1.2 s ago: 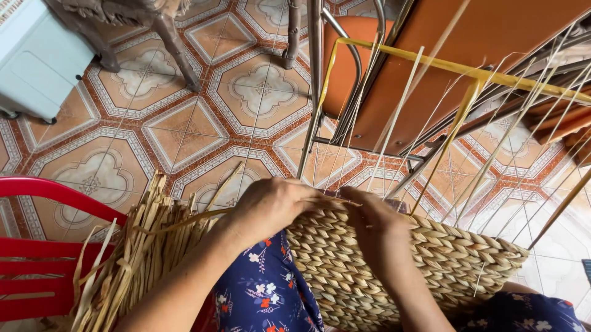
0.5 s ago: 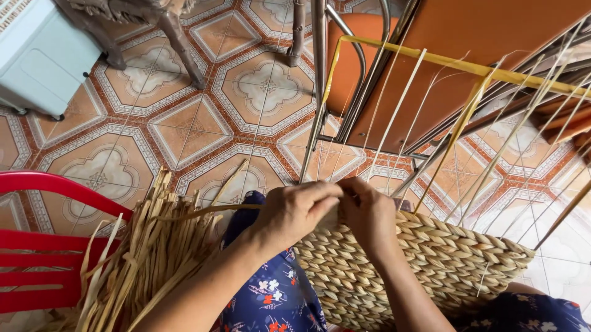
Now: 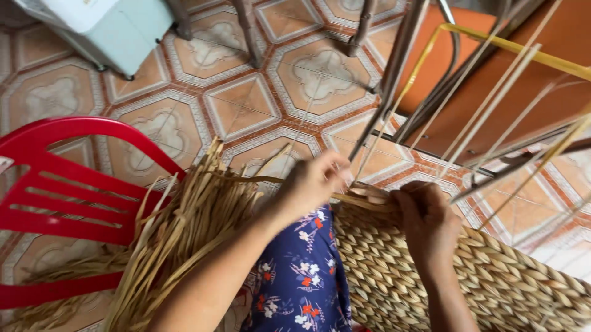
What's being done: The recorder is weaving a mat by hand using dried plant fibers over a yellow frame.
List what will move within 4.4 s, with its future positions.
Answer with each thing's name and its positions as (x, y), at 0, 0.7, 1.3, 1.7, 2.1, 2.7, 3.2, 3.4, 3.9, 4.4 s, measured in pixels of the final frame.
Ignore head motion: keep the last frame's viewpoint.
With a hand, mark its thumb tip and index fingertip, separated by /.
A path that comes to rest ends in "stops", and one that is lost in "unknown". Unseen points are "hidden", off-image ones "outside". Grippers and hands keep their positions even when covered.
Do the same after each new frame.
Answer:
woven mat on yellow frame: (452, 272) (450, 264) (449, 268) (449, 259) stops
long dried fiber strand: (268, 180) (292, 183) (316, 188) (278, 168) (280, 169) (272, 172) (284, 144) (333, 112) (304, 120) (275, 169)
long dried fiber strand: hidden hidden hidden (295, 168) (280, 140) (275, 158) stops
thin pale stick: (503, 78) (503, 78) (503, 78) (446, 252) (452, 265) (526, 62) (490, 72) stops
left hand: (346, 171)/(343, 168) (220, 163)/(216, 163) (338, 143)/(348, 141) (385, 187)/(382, 183) (387, 186)/(377, 181) (360, 182)/(369, 165) (371, 176)/(368, 167) (365, 175)/(356, 180) (338, 127)/(361, 142) (359, 208)/(360, 172)
right hand: (401, 193)/(404, 191) (404, 194)/(402, 190) (400, 192)/(403, 188) (396, 211)/(402, 206) (395, 206)/(398, 202) (417, 181)/(414, 179) (374, 183)/(375, 172) (382, 179)/(386, 172) (377, 174)/(375, 171) (392, 171)/(398, 167)

